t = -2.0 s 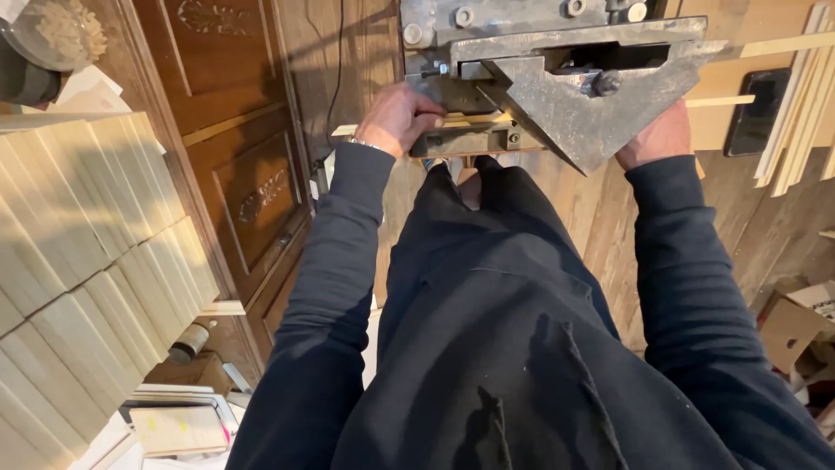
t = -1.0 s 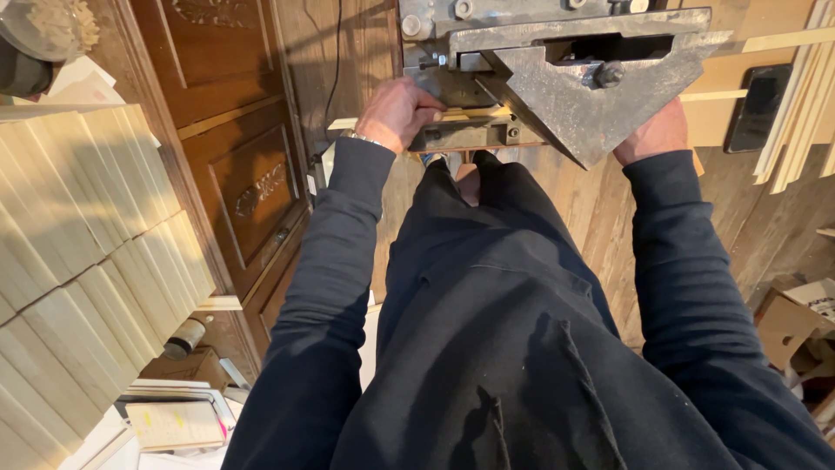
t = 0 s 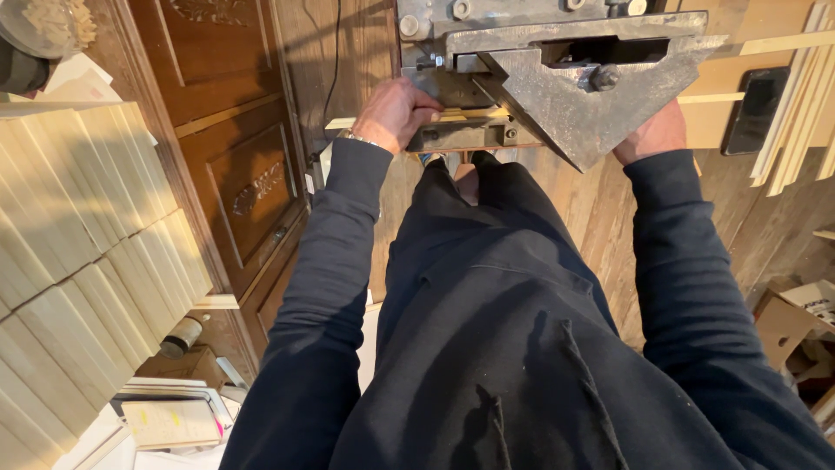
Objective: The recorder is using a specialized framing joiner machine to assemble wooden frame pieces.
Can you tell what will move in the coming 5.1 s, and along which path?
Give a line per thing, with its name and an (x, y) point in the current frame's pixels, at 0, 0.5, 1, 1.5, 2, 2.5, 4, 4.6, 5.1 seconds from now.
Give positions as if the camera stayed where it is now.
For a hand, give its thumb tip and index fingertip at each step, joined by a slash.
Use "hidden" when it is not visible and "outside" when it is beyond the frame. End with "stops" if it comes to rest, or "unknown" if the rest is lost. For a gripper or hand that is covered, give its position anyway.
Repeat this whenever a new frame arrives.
long thin wooden strip: (498, 112) (498, 112) (460, 111) (462, 110) (462, 110) (501, 110) (501, 110) (492, 112) (490, 112)
small wooden stick: hidden (503, 161) (507, 107) (507, 104) (508, 104) (635, 141) (668, 90) (649, 89) (634, 88)
left hand: (434, 115)/(437, 106) (435, 113)/(438, 105) (440, 111)/(439, 103) (439, 108)/(438, 102) (438, 108)/(439, 101) (439, 111)/(440, 105) (472, 106)/(472, 103) stops
right hand: (602, 108)/(609, 90) (514, 174)/(502, 150) (472, 129)/(466, 104) (474, 127)/(465, 106) (475, 127)/(465, 105) (632, 145)/(635, 115) (655, 93)/(652, 86) (626, 105)/(620, 96) (620, 97)/(618, 86)

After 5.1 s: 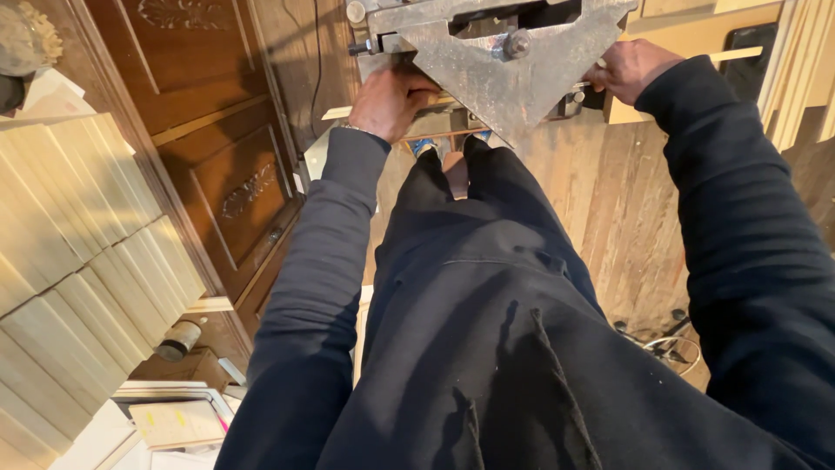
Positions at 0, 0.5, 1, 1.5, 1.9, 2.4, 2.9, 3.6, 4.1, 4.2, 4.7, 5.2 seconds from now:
long thin wooden strip: (450, 99) (450, 98) (458, 97) (460, 95) (459, 97) (459, 97) (458, 96) (611, 71) stops
small wooden stick: (601, 63) (645, 27) hidden hidden hidden hidden hidden hidden hidden hidden hidden hidden
right hand: (587, 74)/(586, 62) (615, 35)/(628, 28) (555, 75)/(556, 56) (536, 81)/(539, 55) (535, 77)/(539, 52) (530, 82)/(530, 55) (523, 97)/(519, 66) (523, 99)/(524, 71) (523, 95)/(523, 66) stops

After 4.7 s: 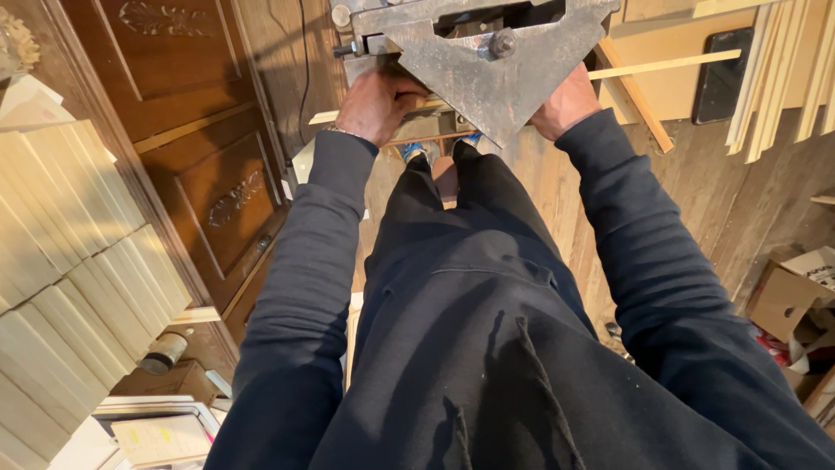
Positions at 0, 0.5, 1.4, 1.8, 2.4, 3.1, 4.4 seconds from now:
long thin wooden strip: (598, 74) (598, 73) (485, 88) (484, 82) (492, 80) (496, 76) (610, 55)
left hand: (418, 99)/(423, 91) (420, 99)/(421, 92) (416, 86)/(422, 83) (419, 77)/(425, 73) (422, 75)/(427, 75) (430, 84)/(431, 73) (419, 84)/(424, 77)

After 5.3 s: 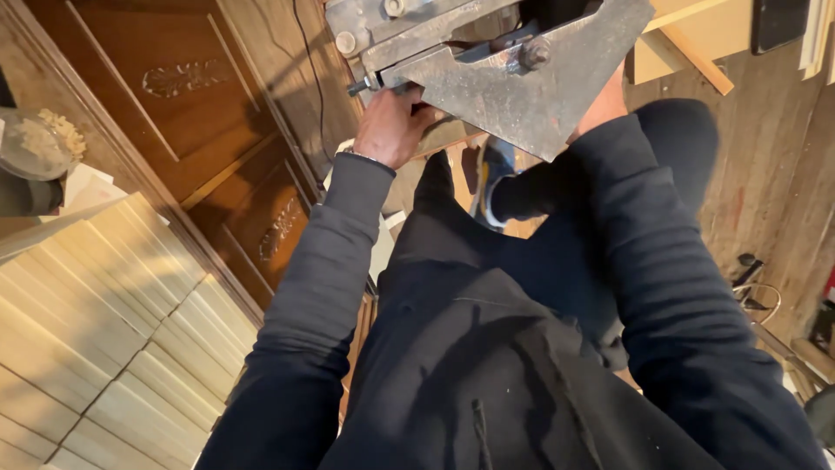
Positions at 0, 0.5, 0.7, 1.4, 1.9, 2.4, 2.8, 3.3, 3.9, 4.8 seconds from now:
long thin wooden strip: (656, 22) (637, 25) (635, 24) (631, 25) (630, 33) (636, 42) (630, 43) (634, 34) (637, 29) (652, 30)
right hand: (531, 86)/(547, 49) (548, 79)/(543, 49) (545, 81)/(539, 57) (543, 83)/(535, 64) (542, 86)/(535, 65) (542, 81)/(537, 54) (535, 91)/(532, 56) (535, 89)/(533, 54) (532, 81)/(540, 49) (516, 98)/(517, 57)

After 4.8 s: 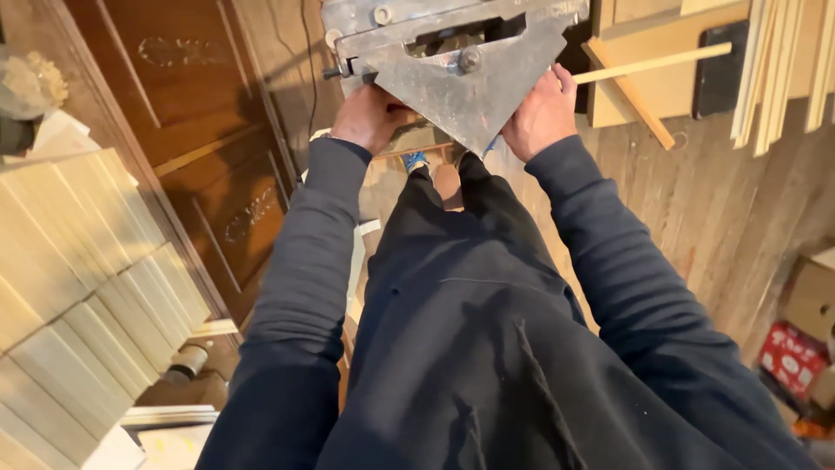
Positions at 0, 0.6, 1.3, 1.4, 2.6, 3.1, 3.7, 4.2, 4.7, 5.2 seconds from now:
long thin wooden strip: (613, 72) (613, 81) (613, 81) (622, 85) (637, 79) (636, 77) (664, 65) (673, 39) (648, 51) (648, 51)
small wooden stick: hidden hidden hidden hidden hidden hidden (549, 88) (564, 86) (495, 168) hidden
right hand: (494, 113)/(499, 77) (496, 119)/(499, 90) (504, 116)/(499, 94) (503, 118)/(500, 94) (534, 96)/(538, 72) (534, 100)/(535, 79) (558, 93)/(561, 79) (575, 88)/(584, 80) (479, 163)/(490, 150) (462, 130)/(464, 145)

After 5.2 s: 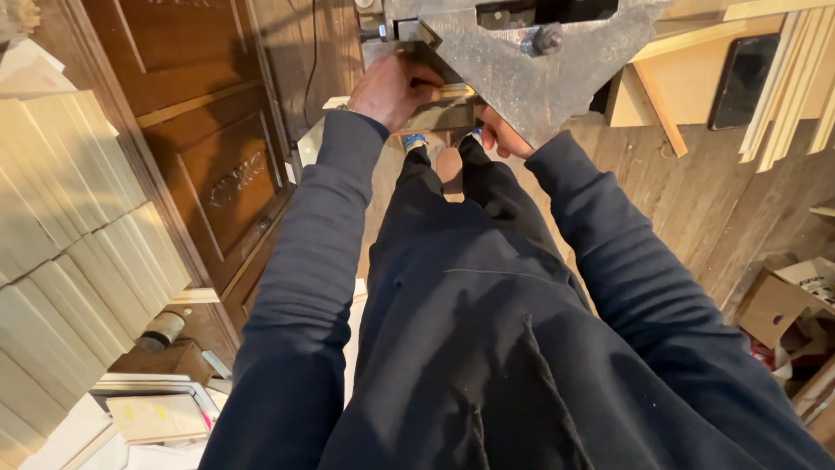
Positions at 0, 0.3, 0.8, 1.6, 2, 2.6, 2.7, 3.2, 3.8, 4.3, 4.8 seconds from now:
short mitered wooden strip: (401, 97) (399, 98) (401, 99) (402, 102) (398, 101) (388, 103) (385, 109) (385, 111) (390, 108) stops
small wooden stick: hidden hidden hidden hidden (484, 100) (445, 125) (441, 128) (440, 132) (443, 134) (446, 132) (448, 131)
left hand: (435, 94)/(436, 84) (431, 95)/(436, 86) (433, 96)/(435, 84) (432, 94)/(434, 84) (437, 91)/(436, 79) (287, 126)/(279, 105) (314, 120)/(304, 96) (339, 119)/(328, 108) (346, 106)/(334, 98) stops
right hand: (482, 108)/(481, 124) (493, 101)/(481, 115) (514, 83)/(482, 101) (444, 145)/(447, 98) (440, 129)/(443, 95) (440, 124)/(435, 98) (439, 125)/(434, 102) (437, 131)/(432, 116) (442, 133)/(433, 117) (446, 135)/(436, 115) (448, 130)/(439, 114)

